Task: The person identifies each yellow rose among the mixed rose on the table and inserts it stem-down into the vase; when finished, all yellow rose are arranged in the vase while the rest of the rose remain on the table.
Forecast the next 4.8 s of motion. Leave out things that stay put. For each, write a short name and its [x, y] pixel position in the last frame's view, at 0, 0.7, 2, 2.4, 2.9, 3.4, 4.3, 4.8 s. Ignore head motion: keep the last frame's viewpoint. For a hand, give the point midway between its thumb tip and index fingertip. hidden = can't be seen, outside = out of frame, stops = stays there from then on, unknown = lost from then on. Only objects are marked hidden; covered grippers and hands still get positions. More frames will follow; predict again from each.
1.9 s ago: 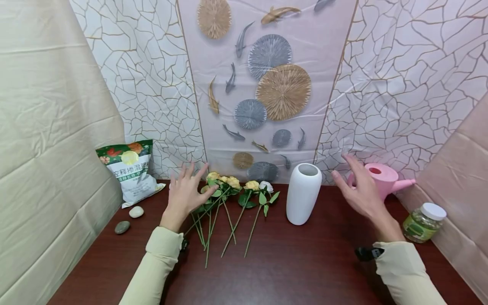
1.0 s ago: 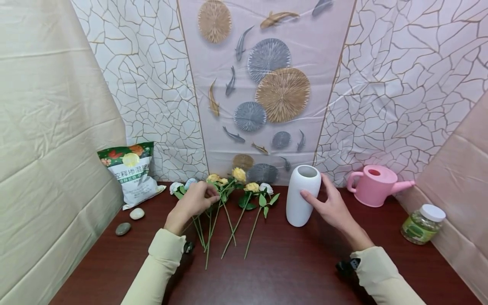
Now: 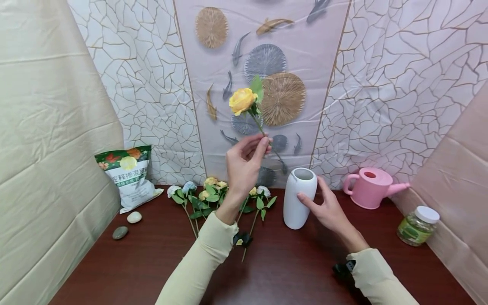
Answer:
yellow rose: [259, 125] [298, 148] [313, 169] stops
yellow rose: [244, 209] [244, 209] [244, 209] [244, 209] [240, 215] [242, 217] [252, 189] [263, 169]
left hand: [272, 139] [302, 157] [272, 180] [246, 201] [245, 215] [247, 217] [255, 198] [268, 178]

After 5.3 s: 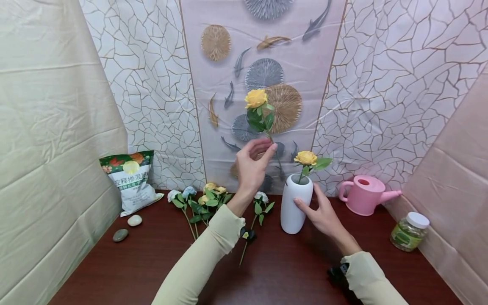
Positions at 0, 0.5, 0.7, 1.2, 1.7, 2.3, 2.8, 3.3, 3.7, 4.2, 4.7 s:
yellow rose: [267, 129] [275, 132] [279, 141] [289, 154] [299, 164] stops
left hand: [278, 143] [285, 147] [289, 156] [297, 169] [295, 165] [300, 162] [301, 169] [253, 177] [231, 196] [227, 213] [233, 214]

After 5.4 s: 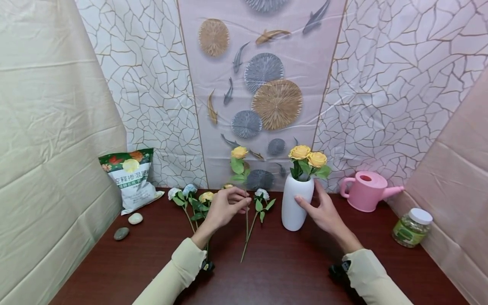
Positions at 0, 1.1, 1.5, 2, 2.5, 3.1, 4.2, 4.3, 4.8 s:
yellow rose: [244, 180] [267, 127] [277, 137] [276, 151] [294, 155] [316, 171] stops
left hand: [254, 198] [285, 146] [291, 155] [291, 156] [301, 160] [311, 175] [314, 178] [313, 178] [284, 185]

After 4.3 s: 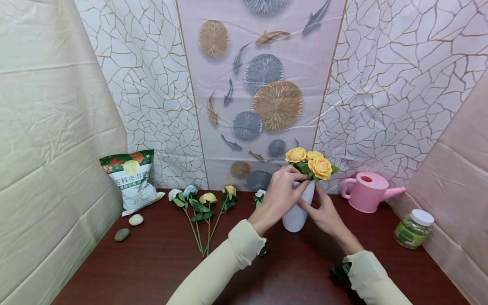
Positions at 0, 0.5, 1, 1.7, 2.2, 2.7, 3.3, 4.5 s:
yellow rose: [210, 219] [210, 219] [210, 219] [207, 220] [205, 219] [206, 219] [218, 197] [254, 150]
left hand: [313, 179] [284, 186] [234, 193] [217, 214] [214, 211] [213, 214] [226, 191] [262, 144]

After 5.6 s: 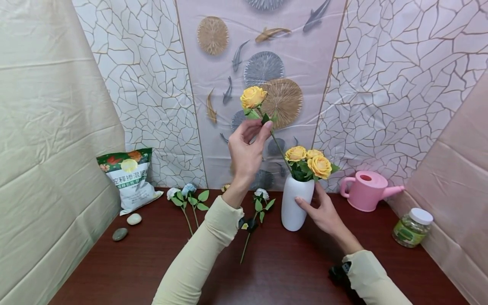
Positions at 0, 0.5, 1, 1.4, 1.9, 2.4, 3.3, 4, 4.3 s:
yellow rose: [269, 127] [274, 135] [279, 156] [283, 159] [287, 160] [289, 160] stops
left hand: [272, 124] [278, 132] [285, 154] [289, 160] [291, 160] [293, 159] [298, 162] [288, 163] [269, 168]

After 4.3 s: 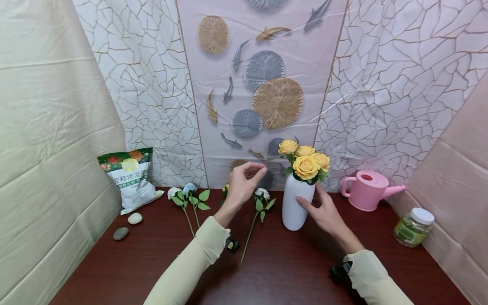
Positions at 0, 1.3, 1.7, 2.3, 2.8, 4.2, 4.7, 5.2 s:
yellow rose: [226, 194] [223, 209] [226, 197] [232, 184] [239, 168] [266, 127] [282, 142] [285, 159]
left hand: [270, 168] [229, 208] [231, 197] [238, 186] [247, 171] [276, 134] [289, 150] [293, 164]

